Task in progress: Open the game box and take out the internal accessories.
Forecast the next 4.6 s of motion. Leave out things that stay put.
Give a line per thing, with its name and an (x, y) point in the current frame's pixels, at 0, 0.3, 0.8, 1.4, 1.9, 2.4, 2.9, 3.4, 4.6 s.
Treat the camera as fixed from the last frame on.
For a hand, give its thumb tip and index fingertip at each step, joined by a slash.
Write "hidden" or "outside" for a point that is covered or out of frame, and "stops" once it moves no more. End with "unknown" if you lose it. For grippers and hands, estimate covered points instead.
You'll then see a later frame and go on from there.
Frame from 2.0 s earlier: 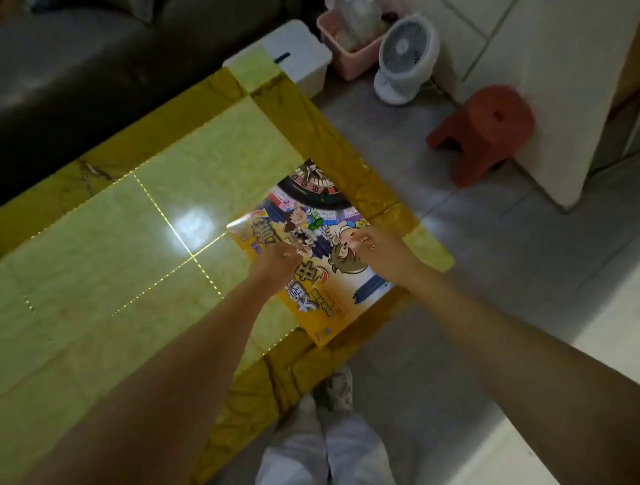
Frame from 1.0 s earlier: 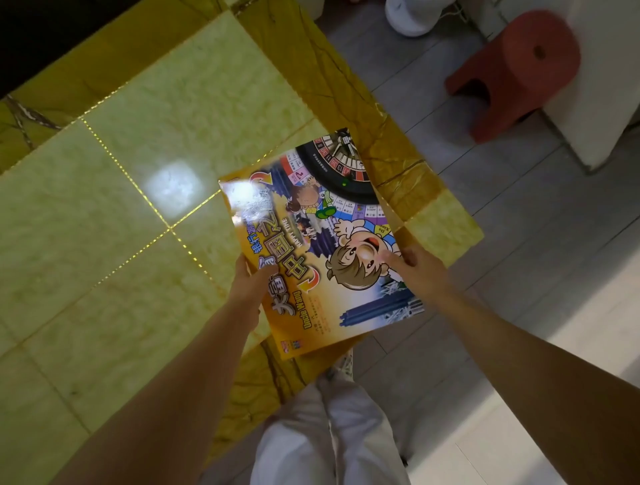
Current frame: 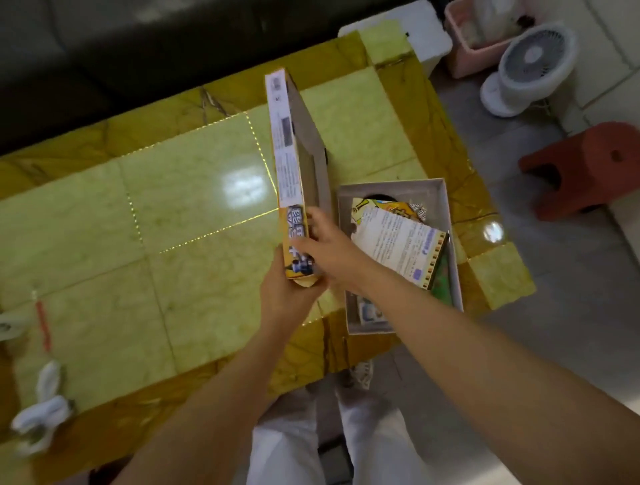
printed game box lid: (300, 175) (258, 205) (264, 196) (389, 112) (372, 114) stops
white game box base with plastic tray: (398, 256) (398, 256) (398, 256) (398, 253) (384, 254) (358, 254) stops
instruction sheet and folded game board: (398, 243) (398, 243) (398, 243) (398, 243) (398, 243) (350, 242) (245, 240) (255, 251) (254, 257)
bag of multicolored game pieces: hidden hidden hidden hidden hidden hidden (338, 228) (331, 236) (250, 267)
bag of green and red game pieces: (440, 286) (440, 286) (440, 286) (440, 286) (440, 286) (440, 286) (440, 286) (440, 286) (385, 270)
left hand: (329, 274)/(302, 242) (227, 283)/(223, 276) (207, 252)/(214, 258) (339, 237)/(331, 235) (326, 244)/(326, 249) (327, 240)/(306, 234) (237, 269)/(232, 266) (285, 258)/(283, 252) (273, 262)/(258, 255)
right hand: (291, 237)/(289, 217) (288, 253)/(298, 240) (305, 231)/(309, 225) (387, 159)/(410, 148) (400, 171)/(398, 167) (372, 232)/(381, 220) (375, 216)/(382, 202) (336, 246)/(340, 206) (375, 273)/(390, 247)

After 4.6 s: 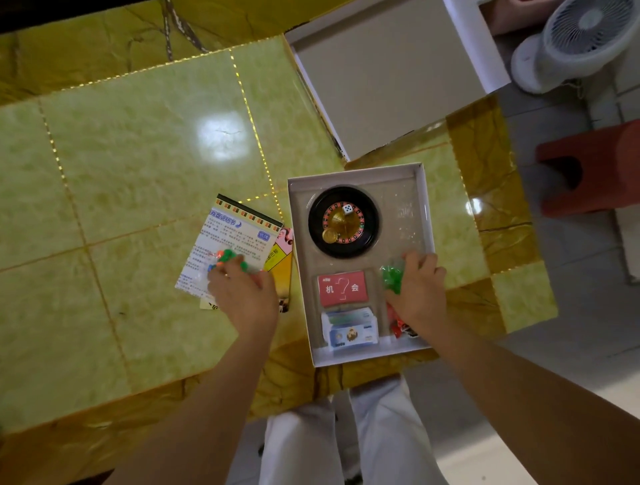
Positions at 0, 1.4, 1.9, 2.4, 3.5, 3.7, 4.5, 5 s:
bag of multicolored game pieces: (228, 265) (228, 280) stops
bag of green and red game pieces: (395, 283) (278, 248) (238, 240) stops
stack of play money: (350, 328) (350, 328) (350, 328) (340, 327) (337, 329) (343, 318) (378, 298) (384, 294)
left hand: (260, 271)/(241, 259) (263, 250)/(275, 254) (266, 285)/(261, 272) (328, 338)/(320, 325) (325, 341)/(318, 311) (321, 338)/(313, 312) (341, 340)/(330, 320) (338, 317)/(329, 324)
right hand: (385, 288)/(406, 259) (295, 236)/(294, 232) (353, 330)/(347, 311) (349, 341)/(357, 317) (349, 334)/(345, 316) (348, 325)/(351, 311) (377, 312)/(378, 298) (378, 301)/(374, 295)

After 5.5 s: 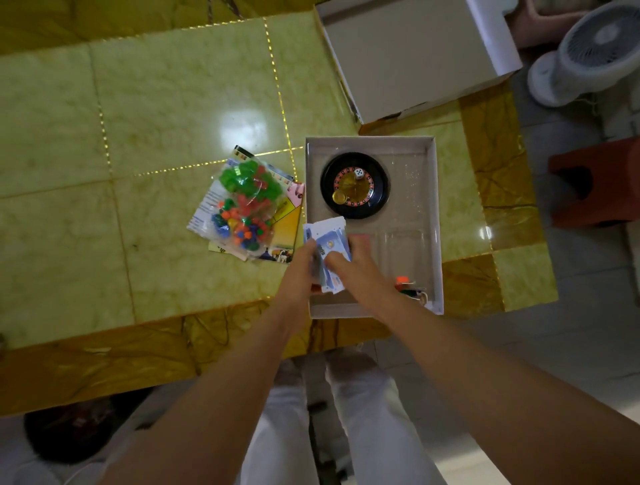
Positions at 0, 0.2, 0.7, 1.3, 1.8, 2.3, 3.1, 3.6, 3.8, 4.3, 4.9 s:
stack of play money: (328, 252) (283, 255) (219, 296) (209, 297) stops
deck of red chance cards: (358, 247) (358, 247) (358, 247) (358, 247) (345, 246) (343, 245) (348, 247) (349, 246) (350, 246) (354, 249) (355, 251)
left hand: (314, 245)/(332, 247) (283, 252)/(292, 246) (220, 290)/(205, 292) (244, 269)/(251, 265) (341, 252)/(333, 267) (328, 255)/(333, 247) (339, 248)/(342, 241) (338, 264)/(337, 249) (330, 263)/(334, 254) (338, 258)/(339, 248) (324, 268)/(333, 257)
right hand: (322, 252)/(327, 243) (268, 266)/(286, 247) (251, 289)/(255, 275) (320, 257)/(318, 253) (359, 255)/(366, 247) (361, 255)/(363, 242) (354, 260)/(359, 243) (357, 263)/(365, 237) (353, 264)/(360, 241) (380, 266)/(381, 254) (382, 263)/(379, 257)

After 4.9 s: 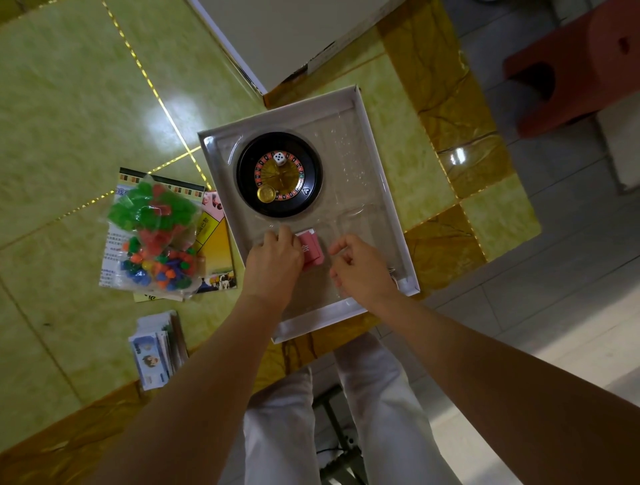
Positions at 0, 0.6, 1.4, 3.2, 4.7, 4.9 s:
deck of red chance cards: (305, 249) (303, 244) (282, 264) (280, 263) (204, 286) (187, 300)
left hand: (274, 281)/(281, 265) (289, 253)/(285, 243) (285, 285)/(262, 261) (286, 291)/(266, 246) (207, 265)/(237, 262) (178, 272)/(210, 259)
right hand: (337, 257)/(330, 252) (330, 238)/(322, 253) (291, 244)/(286, 258) (302, 235)/(305, 237) (202, 334)/(202, 274) (164, 372)/(175, 248)

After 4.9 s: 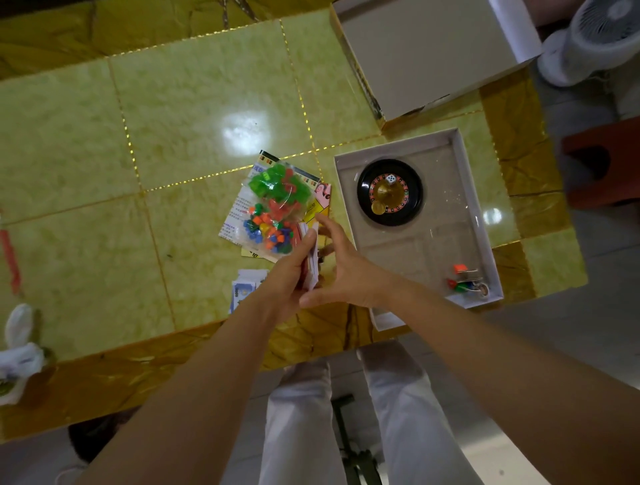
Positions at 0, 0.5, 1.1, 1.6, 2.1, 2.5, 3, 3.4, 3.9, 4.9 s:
stack of play money: (247, 289) (247, 289) (247, 289) (242, 301) stops
deck of red chance cards: (307, 256) (291, 262) (266, 270) (209, 307) (216, 305) (205, 317) stops
bunch of character standee pawns: (467, 281) (467, 281) (467, 281) (467, 281) (467, 281) (467, 281) (467, 281) (453, 276) (442, 264) (294, 282)
left hand: (317, 230)/(333, 229) (293, 236)/(323, 247) (279, 257)/(293, 268) (223, 304)/(194, 310) (231, 314)/(195, 308) (228, 289)/(215, 263) (395, 287)/(395, 266) (389, 278)/(385, 264) (435, 241)/(434, 253) (310, 290)/(304, 277)
right hand: (298, 298)/(315, 214) (264, 300)/(280, 235) (246, 311)/(255, 239) (257, 292)/(247, 291) (254, 305)/(243, 300) (307, 261)/(294, 259) (463, 305)/(475, 277) (466, 280)/(459, 267) (448, 256)/(447, 256) (361, 258)/(357, 245)

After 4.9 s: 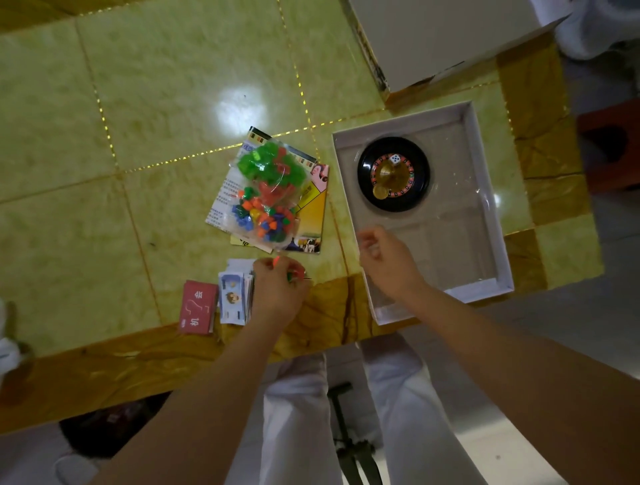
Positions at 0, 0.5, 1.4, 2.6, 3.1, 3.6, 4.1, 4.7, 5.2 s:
black toy roulette wheel: (393, 174) (393, 174) (394, 172) (391, 171) (359, 181) (291, 274) (314, 334) (312, 312) (323, 311)
left hand: (306, 282)/(300, 267) (357, 227)/(359, 208) (373, 208)/(380, 185) (363, 230)/(376, 200) (362, 221)/(342, 192) (263, 284)/(254, 291) (293, 347)/(287, 350) (285, 327)/(275, 324) (317, 263)/(312, 258)
right hand: (362, 247)/(357, 233) (413, 220)/(412, 198) (432, 187)/(424, 179) (413, 180)/(425, 182) (385, 195)/(381, 198) (320, 265)/(323, 271) (348, 324)/(345, 325) (346, 300)/(349, 291) (375, 291)/(384, 275)

